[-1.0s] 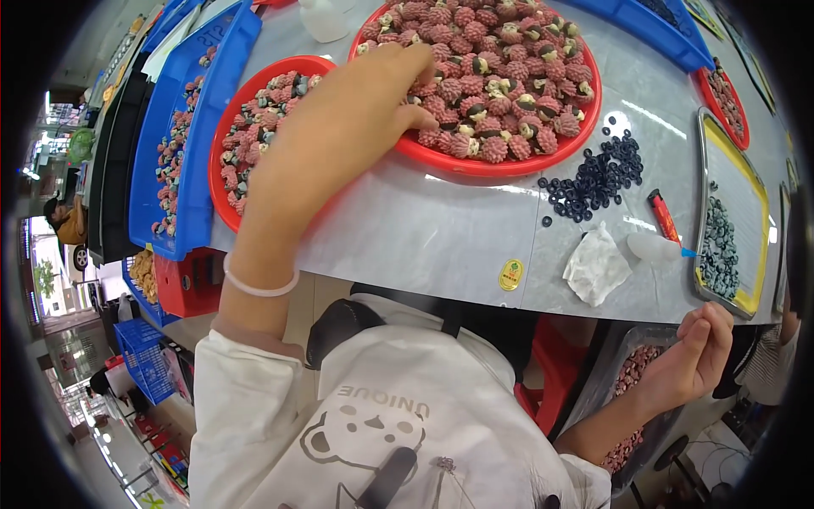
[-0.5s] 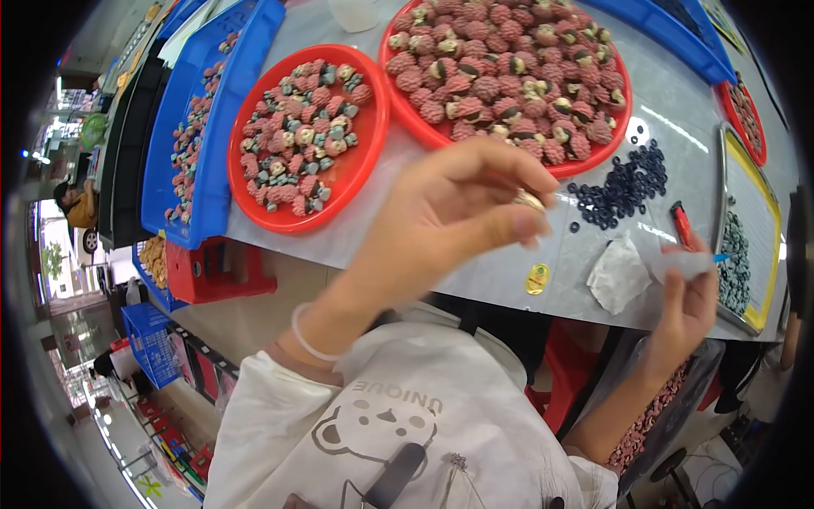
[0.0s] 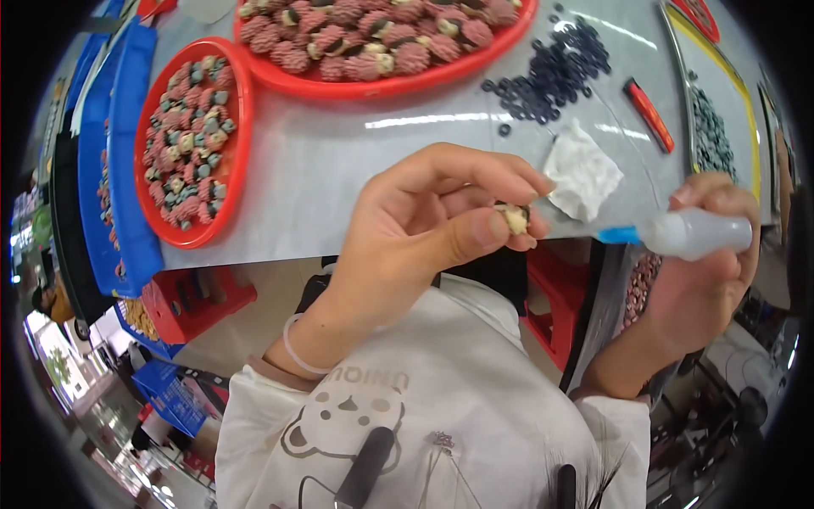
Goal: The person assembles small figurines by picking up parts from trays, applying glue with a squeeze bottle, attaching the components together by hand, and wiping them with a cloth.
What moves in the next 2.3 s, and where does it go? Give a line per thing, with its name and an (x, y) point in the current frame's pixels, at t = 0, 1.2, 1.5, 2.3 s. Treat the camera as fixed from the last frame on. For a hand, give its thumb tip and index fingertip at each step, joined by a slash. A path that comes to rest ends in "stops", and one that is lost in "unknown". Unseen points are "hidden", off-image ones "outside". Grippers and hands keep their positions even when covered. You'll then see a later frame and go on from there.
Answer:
pink figurine with cream and dark head: (513, 219) (514, 226) (530, 223) (569, 244)
translucent glue bottle with blue nozzle: (689, 234) (657, 143) stops
left hand: (512, 222)/(515, 184) (522, 235)/(499, 195) (533, 229)/(514, 191) (582, 252)/(554, 193)
right hand: (727, 276)/(708, 188) (649, 163)/(676, 137) (704, 129)/(707, 112) (696, 255)/(677, 213)

